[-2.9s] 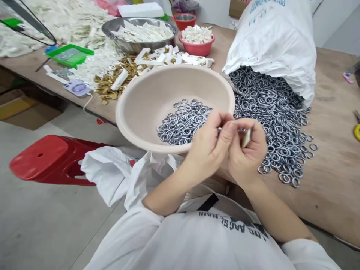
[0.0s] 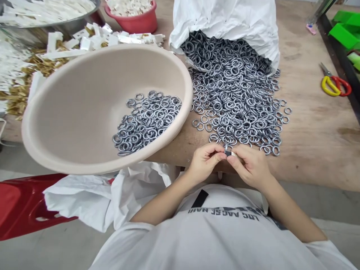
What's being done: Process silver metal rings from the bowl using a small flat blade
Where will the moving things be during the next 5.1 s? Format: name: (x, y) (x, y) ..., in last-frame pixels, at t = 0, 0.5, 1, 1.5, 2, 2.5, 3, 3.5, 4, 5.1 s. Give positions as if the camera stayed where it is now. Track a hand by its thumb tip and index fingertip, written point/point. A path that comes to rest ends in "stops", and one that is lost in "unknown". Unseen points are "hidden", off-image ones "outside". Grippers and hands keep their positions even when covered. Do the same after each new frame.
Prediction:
small flat blade with pale handle: (231, 154) (234, 148) (215, 138) (233, 143) (234, 143) (233, 152) (228, 154) (228, 153) (214, 142) (240, 146)
stack of silver metal rings: (226, 149) (227, 153) (197, 142) (213, 140) (223, 151) (221, 150) (221, 151) (221, 151) (187, 139) (219, 149)
left hand: (227, 155)/(225, 155) (228, 161)/(226, 163) (194, 141)/(200, 152) (222, 156)/(220, 144) (228, 157)/(228, 158) (226, 156)/(226, 156) (225, 156)/(225, 156) (225, 158)/(225, 158) (193, 139)/(195, 148) (230, 157)/(230, 159)
right hand: (229, 157)/(235, 163) (233, 149)/(239, 159) (216, 141)/(218, 139) (220, 146)/(225, 153) (227, 145)/(228, 156) (234, 152)/(233, 158) (228, 156)/(236, 167) (230, 153)/(234, 163) (212, 147)/(214, 140) (230, 148)/(228, 149)

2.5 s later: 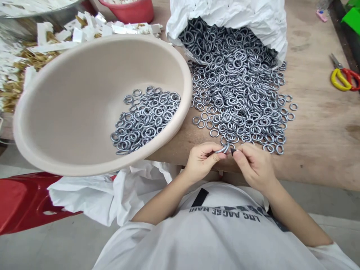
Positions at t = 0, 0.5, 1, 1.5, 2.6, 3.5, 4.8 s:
small flat blade with pale handle: (235, 151) (229, 153) (230, 153) (215, 141) (243, 145) (236, 148) (247, 155)
stack of silver metal rings: (222, 149) (223, 150) (222, 150) (186, 138) (221, 149) (214, 150) (225, 154)
left hand: (227, 155)/(227, 156) (226, 155)/(227, 156) (226, 157)/(227, 158) (192, 138)/(195, 148) (232, 157)/(232, 158) (225, 161)/(224, 163) (232, 162)/(231, 165)
right hand: (236, 151)/(235, 158) (229, 156)/(237, 167) (231, 152)/(235, 163) (213, 146)/(215, 138) (231, 148)/(230, 149) (234, 150)/(235, 158) (233, 157)/(236, 159)

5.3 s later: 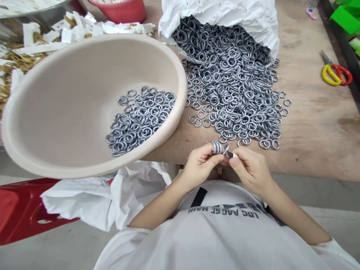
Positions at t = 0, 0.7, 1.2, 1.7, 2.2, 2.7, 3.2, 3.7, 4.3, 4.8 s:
small flat blade with pale handle: (232, 155) (231, 145) (233, 139) (244, 139) (242, 144) (235, 143) (230, 157) (230, 158) (241, 147) (242, 147)
stack of silver metal rings: (218, 148) (207, 143) (208, 142) (211, 140) (220, 144) (221, 146) (217, 147) (219, 150) (210, 141) (214, 145)
left hand: (225, 157)/(226, 156) (217, 151)/(215, 153) (217, 147)/(218, 144) (220, 147)/(222, 140) (231, 152)/(228, 151) (228, 152)/(226, 155) (226, 155)/(223, 157) (226, 159)/(224, 162) (218, 148)/(218, 149) (224, 153)/(225, 150)
right hand: (231, 159)/(235, 165) (227, 149)/(228, 142) (230, 141)/(230, 138) (233, 138)/(232, 140) (230, 145)/(229, 143) (237, 146)/(238, 137) (232, 153)/(230, 160) (233, 150)/(234, 161) (227, 151)/(226, 151) (228, 150)/(228, 147)

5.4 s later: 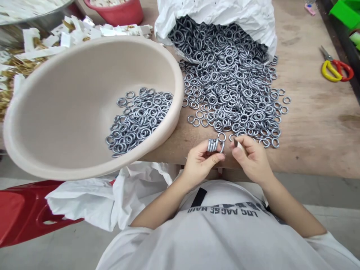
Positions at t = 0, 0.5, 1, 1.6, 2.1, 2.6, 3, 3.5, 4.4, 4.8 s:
small flat blade with pale handle: (238, 145) (229, 152) (236, 155) (242, 154) (242, 156) (124, 104) (223, 123) (243, 130) (240, 141) (237, 147)
stack of silver metal rings: (214, 146) (214, 147) (220, 154) (233, 152) (233, 153) (82, 119) hidden hidden hidden hidden
left hand: (225, 156)/(220, 153) (224, 156)/(222, 153) (228, 166)/(228, 163) (233, 153)/(230, 158) (226, 151)/(226, 158) (82, 128)/(70, 100) (204, 144)/(203, 128) (218, 138)/(215, 117) (228, 149)/(225, 141) (232, 147)/(229, 149)
right hand: (230, 148)/(229, 150) (225, 156)/(233, 165) (224, 167)/(220, 142) (222, 160)/(225, 147) (225, 157)/(225, 150) (91, 121)/(103, 110) (206, 123)/(210, 124) (243, 134)/(238, 130) (228, 145)/(230, 141) (226, 150)/(225, 147)

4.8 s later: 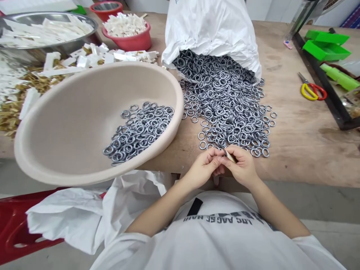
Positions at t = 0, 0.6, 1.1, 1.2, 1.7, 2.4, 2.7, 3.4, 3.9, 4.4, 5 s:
small flat blade with pale handle: (229, 156) (225, 160) (219, 160) (224, 149) (223, 153) (228, 152) (217, 163) (216, 162) (222, 149) (219, 147) (227, 158)
handful of silver metal rings: (222, 154) (216, 153) (216, 154) (215, 159) (199, 155) (214, 156) (213, 154) (211, 154) (212, 155) (191, 157) (215, 156)
left hand: (225, 156)/(223, 158) (214, 148)/(214, 160) (215, 149)/(213, 160) (216, 152)/(213, 165) (201, 148)/(206, 147) (214, 148)/(214, 162) (213, 146)/(211, 159) (211, 145)/(211, 161) (214, 148)/(210, 163) (193, 145)/(199, 146) (214, 150)/(213, 161)
right hand: (220, 158)/(219, 156) (220, 164)/(222, 163) (217, 162)/(223, 167) (224, 153)/(227, 160) (222, 155)/(224, 157) (220, 157)/(219, 155) (213, 166)/(219, 166) (212, 166)/(217, 166) (222, 151)/(224, 158) (214, 149)/(215, 150) (214, 160)/(221, 163)

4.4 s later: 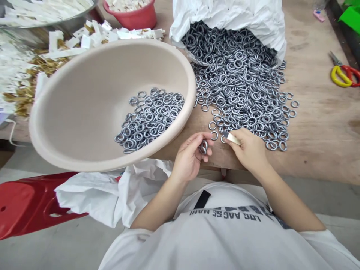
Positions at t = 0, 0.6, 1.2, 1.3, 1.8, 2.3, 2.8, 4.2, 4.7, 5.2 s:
small flat blade with pale handle: (232, 138) (243, 150) (230, 155) (230, 155) (236, 136) (242, 140) (239, 148) (231, 141) (246, 144) (234, 155)
handful of silver metal rings: (204, 147) (230, 147) (227, 149) (227, 149) (216, 155) (221, 156) (227, 167) (205, 150) (227, 157) (227, 158)
left hand: (206, 135)/(211, 135) (229, 140)/(226, 153) (228, 138)/(224, 152) (228, 137)/(224, 152) (218, 146)/(215, 161) (220, 141)/(227, 152) (238, 146)/(234, 157) (213, 143)/(212, 145) (231, 140)/(228, 157) (233, 140)/(228, 154)
right hand: (227, 140)/(228, 141) (228, 151)/(236, 155) (226, 160)/(237, 165) (225, 159)/(236, 164) (229, 139)/(233, 143) (233, 141)/(231, 146) (234, 150)/(231, 149) (220, 141)/(222, 145) (237, 149)/(235, 148) (229, 159)/(238, 163)

